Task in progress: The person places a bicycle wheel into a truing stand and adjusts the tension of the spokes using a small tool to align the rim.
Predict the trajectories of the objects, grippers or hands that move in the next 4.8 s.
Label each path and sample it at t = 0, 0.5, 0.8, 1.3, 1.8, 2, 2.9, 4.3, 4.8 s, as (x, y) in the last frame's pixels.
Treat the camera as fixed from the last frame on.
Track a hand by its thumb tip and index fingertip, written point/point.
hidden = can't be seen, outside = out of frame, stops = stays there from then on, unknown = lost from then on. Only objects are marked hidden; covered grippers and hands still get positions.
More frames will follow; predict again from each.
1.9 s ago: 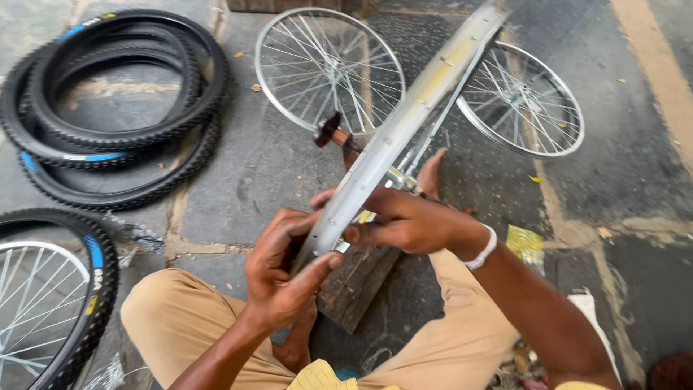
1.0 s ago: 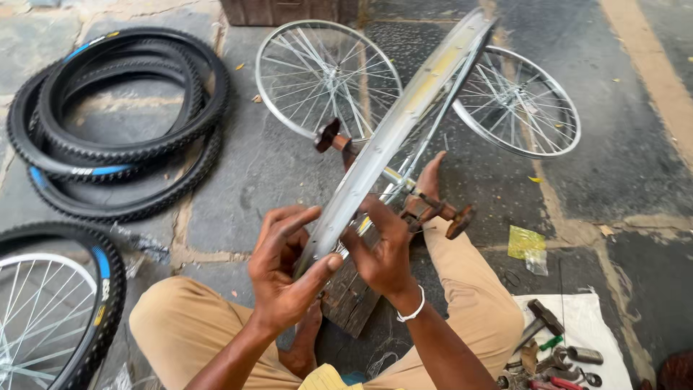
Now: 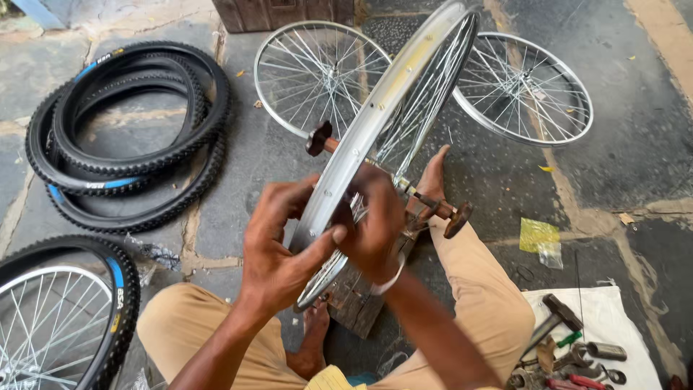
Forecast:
silver spoked bicycle wheel with yellow patch: (384, 146) (382, 138) (379, 130) (386, 135) (375, 151) (364, 165) (355, 183) (358, 176) (359, 147)
small round metal spoke key: hidden hidden hidden hidden (395, 205) (391, 261) (373, 256) (321, 285) (334, 266)
left hand: (342, 237)/(320, 183) (341, 228)/(318, 185) (342, 228)/(324, 175) (343, 232)/(328, 185) (332, 231)/(318, 179) (258, 257)/(285, 249) (310, 294)/(309, 287) (302, 312)/(270, 271) (319, 263)/(300, 230)
right hand: (329, 221)/(351, 176) (335, 206)/(349, 185) (340, 210)/(351, 181) (328, 232)/(350, 202) (394, 221)/(401, 213) (387, 260)/(388, 262) (354, 254)/(374, 273) (321, 296)/(324, 279) (319, 248)/(310, 212)

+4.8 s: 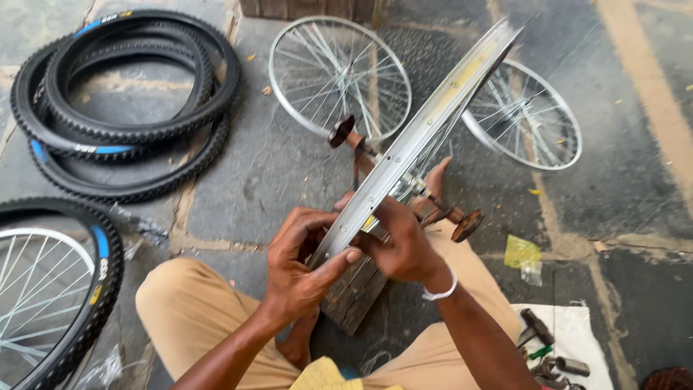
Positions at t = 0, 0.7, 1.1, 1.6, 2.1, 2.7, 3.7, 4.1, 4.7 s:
silver spoked bicycle wheel with yellow patch: (412, 146) (418, 157) (432, 150) (427, 145) (421, 147) (430, 151) (423, 161) (424, 163) (430, 160)
small round metal spoke key: (357, 258) (395, 226) hidden hidden hidden hidden (376, 223) (378, 224) (381, 226)
left hand: (357, 251)/(341, 218) (360, 263)/(333, 204) (374, 247)/(354, 197) (368, 256)/(351, 212) (368, 251)/(354, 206) (366, 251)/(355, 210) (358, 252)/(336, 210) (359, 259)/(345, 226) (367, 252)/(355, 211)
right hand: (354, 238)/(350, 202) (391, 233)/(403, 214) (375, 234)/(375, 192) (350, 230)/(359, 208) (363, 226)/(371, 195) (350, 254)/(360, 233) (366, 232)/(372, 206) (356, 249)/(331, 213) (367, 226)/(368, 211)

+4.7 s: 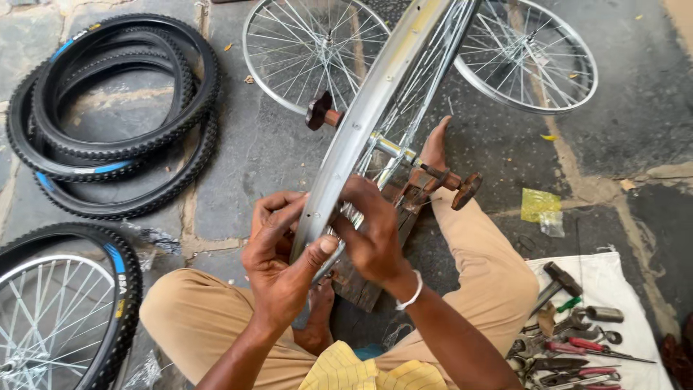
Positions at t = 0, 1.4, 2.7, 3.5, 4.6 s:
silver spoked bicycle wheel with yellow patch: (381, 128) (374, 154) (377, 159) (362, 159) (355, 124)
small round metal spoke key: (341, 209) (379, 244) (307, 293) (319, 276) hidden
left hand: (330, 240)/(312, 198) (325, 213)/(320, 217) (328, 227)/(328, 229) (328, 229)/(326, 231) (304, 270)/(271, 224)
right hand: (326, 212)/(324, 195) (366, 238)/(381, 244) (286, 292)/(308, 297) (314, 275)/(323, 273) (313, 261)/(296, 224)

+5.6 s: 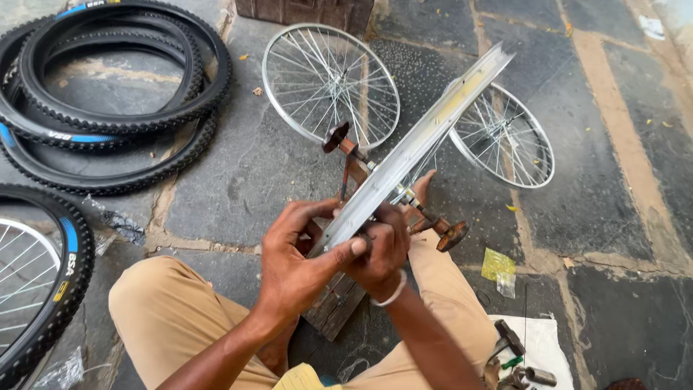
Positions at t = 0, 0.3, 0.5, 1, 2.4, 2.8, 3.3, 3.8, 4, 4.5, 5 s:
silver spoked bicycle wheel with yellow patch: (409, 154) (407, 156) (409, 160) (414, 158) (416, 174) (414, 176) (424, 167) (421, 161) (426, 156) (431, 168) (427, 164)
left hand: (359, 249)/(340, 213) (356, 259)/(350, 217) (359, 258)/(346, 230) (364, 253)/(345, 190) (358, 251)/(344, 212) (355, 254)/(347, 223) (371, 254)/(369, 213) (369, 248)/(348, 211) (370, 250)/(354, 209) (373, 249)/(360, 207) (364, 254)/(352, 212)
right hand: (335, 233)/(364, 219) (352, 251)/(361, 227) (355, 244)/(345, 218) (351, 252)/(354, 235) (370, 228)/(382, 201) (353, 244)/(359, 210) (378, 235)/(389, 211) (359, 233)/(375, 206) (370, 234)/(392, 209) (383, 230)/(398, 210) (355, 222)/(367, 202)

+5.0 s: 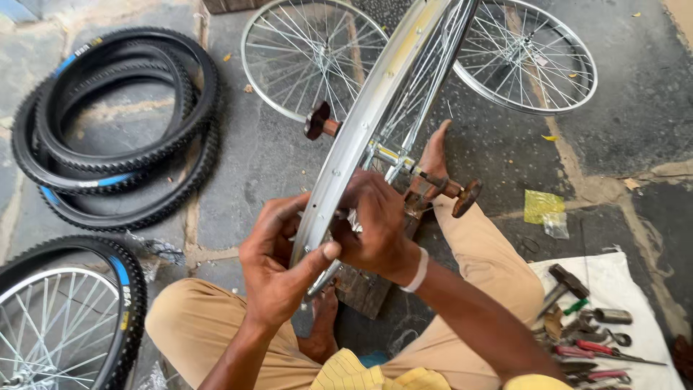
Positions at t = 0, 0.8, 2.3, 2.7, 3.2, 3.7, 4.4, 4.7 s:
silver spoked bicycle wheel with yellow patch: (381, 130) (374, 128) (362, 162) (362, 172) (361, 170) (360, 166) (352, 150) (353, 171)
small round metal spoke key: hidden hidden (396, 250) (364, 246) stops
left hand: (332, 245)/(313, 203) (341, 246)/(320, 202) (266, 259)/(286, 256) (293, 272)/(303, 270) (333, 287)/(328, 286) (326, 285)/(325, 287) (353, 187)/(318, 139) (314, 290)/(304, 277)
right hand: (319, 212)/(331, 187) (322, 210)/(329, 176) (388, 250)/(388, 250) (361, 253)/(361, 245) (361, 252)/(362, 244) (361, 252)/(363, 244) (364, 256)/(366, 245) (359, 254)/(360, 246)

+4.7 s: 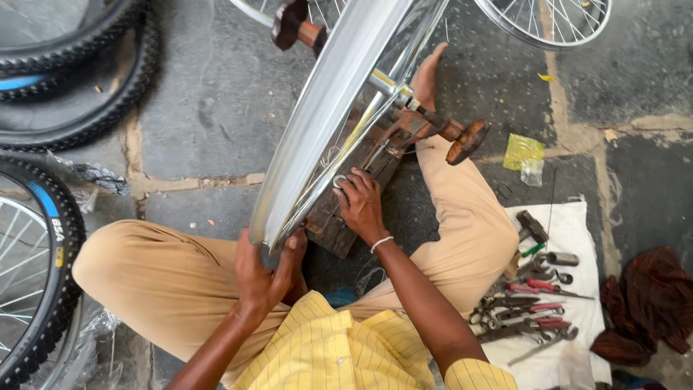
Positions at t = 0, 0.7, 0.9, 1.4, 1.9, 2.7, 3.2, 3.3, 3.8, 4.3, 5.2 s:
silver spoked bicycle wheel with yellow patch: (344, 97) (369, 87) (383, 77) (399, 56) (400, 49) (406, 58) (440, 80) (426, 78) (437, 62) (431, 62) (429, 56)
small round metal spoke key: (340, 181) (312, 220) (324, 204) hidden hidden (358, 167) hidden hidden hidden hidden (403, 114)
left hand: (290, 238)/(279, 223) (295, 253)/(275, 221) (298, 243)/(270, 199) (328, 224)/(303, 175) (330, 224)/(306, 165) (328, 224)/(300, 165) (360, 203)/(326, 126) (351, 203)/(309, 133) (352, 213)/(325, 142) (350, 212)/(317, 140) (349, 201)/(306, 105)
right hand: (338, 190)/(339, 181) (315, 232)/(317, 216) (308, 224)/(302, 204) (318, 200)/(304, 148) (312, 204)/(298, 146) (333, 174)/(328, 151) (349, 154)/(367, 107) (342, 184)/(347, 116) (324, 198)/(355, 156) (352, 192)/(344, 113) (408, 138)/(413, 113)

